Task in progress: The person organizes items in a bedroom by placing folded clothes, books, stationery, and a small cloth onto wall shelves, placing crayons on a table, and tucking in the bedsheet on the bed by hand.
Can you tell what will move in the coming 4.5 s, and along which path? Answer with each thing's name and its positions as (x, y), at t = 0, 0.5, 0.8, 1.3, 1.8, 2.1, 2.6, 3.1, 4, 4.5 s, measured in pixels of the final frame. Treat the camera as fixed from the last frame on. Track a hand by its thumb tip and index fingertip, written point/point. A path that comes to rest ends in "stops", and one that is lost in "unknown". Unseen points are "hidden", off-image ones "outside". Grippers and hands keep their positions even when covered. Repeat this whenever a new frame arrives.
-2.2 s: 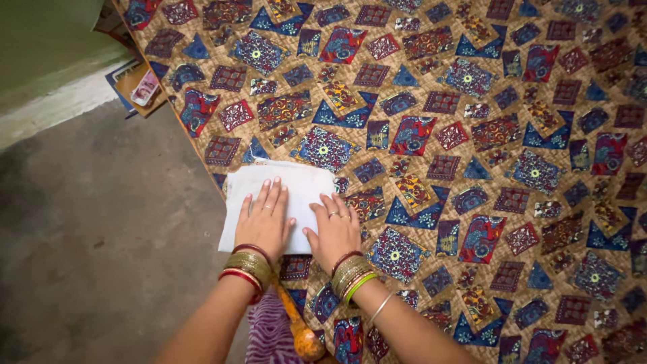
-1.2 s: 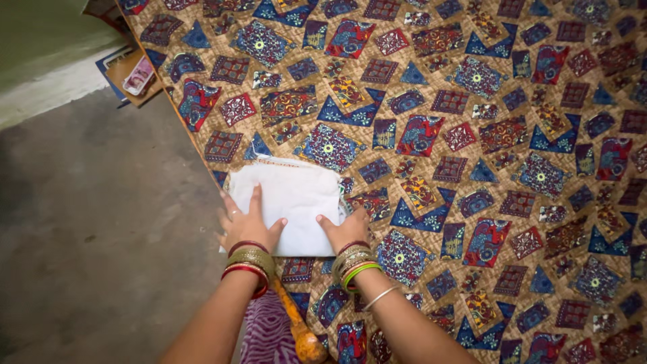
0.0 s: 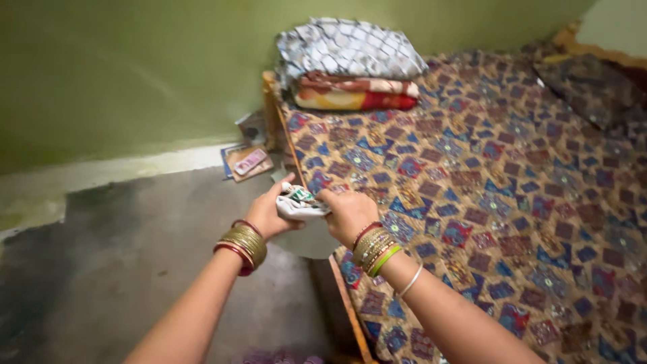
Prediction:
folded white cloth: (301, 214) (124, 162) (6, 102) outside outside outside outside outside outside outside
left hand: (304, 228)/(293, 173) (127, 164)/(120, 145) (5, 95)/outside outside outside outside outside outside outside outside
right hand: (328, 211)/(319, 200) (163, 146)/(144, 131) (47, 74)/(18, 51) outside outside outside outside outside outside outside

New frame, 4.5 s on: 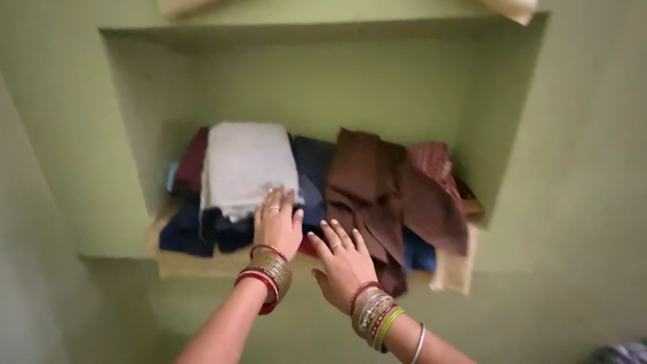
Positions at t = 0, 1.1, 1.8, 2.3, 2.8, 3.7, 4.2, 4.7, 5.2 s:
orange notebook with teddy bear cover: outside outside outside outside outside outside outside outside (566, 345)
pink and white pencil case: outside outside outside outside outside outside outside outside (516, 298)
left hand: (299, 212)/(290, 190) outside outside outside outside outside outside outside (554, 314)/(547, 311)
right hand: (316, 274)/(312, 231) outside outside outside outside outside outside outside (626, 363)/(637, 341)

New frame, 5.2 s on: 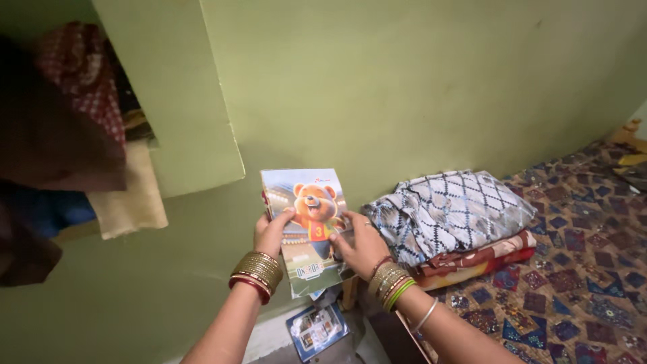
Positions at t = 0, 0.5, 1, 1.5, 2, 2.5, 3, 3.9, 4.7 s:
orange notebook with teddy bear cover: (305, 231) (291, 244) (234, 239) (152, 323) outside outside hidden hidden hidden
pink and white pencil case: (266, 202) (240, 213) (184, 266) (125, 262) (11, 305) outside outside hidden hidden
left hand: (289, 209)/(290, 207) (267, 224)/(262, 218) (153, 233)/(168, 253) (105, 264)/(144, 267) (7, 333)/(45, 314) outside outside unknown
right hand: (334, 235)/(346, 212) (306, 248)/(318, 232) (274, 228)/(279, 211) (206, 299)/(192, 305) (147, 359)/outside outside unknown

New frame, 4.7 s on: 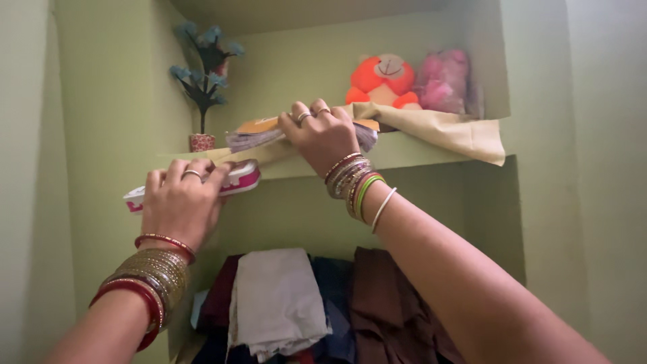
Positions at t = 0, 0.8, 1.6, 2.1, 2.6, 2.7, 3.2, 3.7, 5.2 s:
orange notebook with teddy bear cover: (288, 131) (300, 137) (276, 134) (282, 134) (294, 134) stops
pink and white pencil case: (192, 186) (203, 172) (201, 155) (200, 164) (240, 142) (252, 136) (335, 94) (329, 106) (326, 111)
left hand: (217, 190)/(223, 168) (218, 187)/(236, 158) (220, 164)/(236, 140) (218, 171)/(231, 145) (260, 154)/(258, 131) (269, 144)/(270, 124) (297, 147)/(279, 114) (305, 149)/(287, 122) (319, 187)/(307, 155)
right hand: (298, 132)/(290, 117) (291, 145)/(283, 132) (275, 140)/(270, 121) (280, 148)/(281, 127) (284, 162)/(280, 127) (295, 149)/(286, 122) (346, 113)/(347, 85) (339, 111)/(334, 96) (334, 187)/(341, 152)

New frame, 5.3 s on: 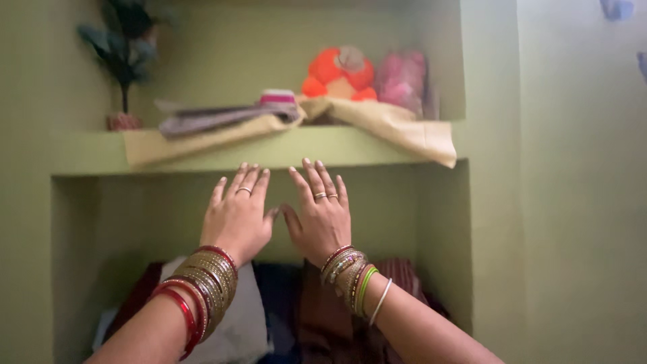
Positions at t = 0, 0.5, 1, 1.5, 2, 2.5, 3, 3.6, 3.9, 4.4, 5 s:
left hand: (277, 208)/(263, 170) (339, 340)/(327, 297) outside outside outside outside outside outside outside outside outside
right hand: (284, 206)/(295, 168) outside/(355, 315) outside outside outside outside outside outside outside outside outside

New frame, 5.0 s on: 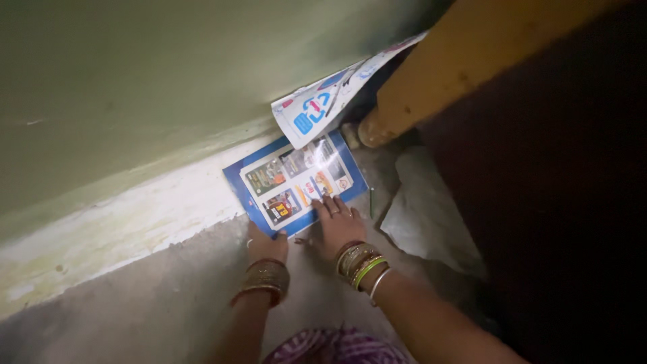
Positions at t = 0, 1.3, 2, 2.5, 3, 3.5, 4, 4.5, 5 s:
blue book with picture cover: (295, 183) (259, 263) hidden hidden hidden hidden hidden hidden hidden
left hand: (283, 231)/(250, 217) (151, 265)/(180, 304) unknown
right hand: (311, 239)/(317, 199) (335, 290)/(297, 261) unknown

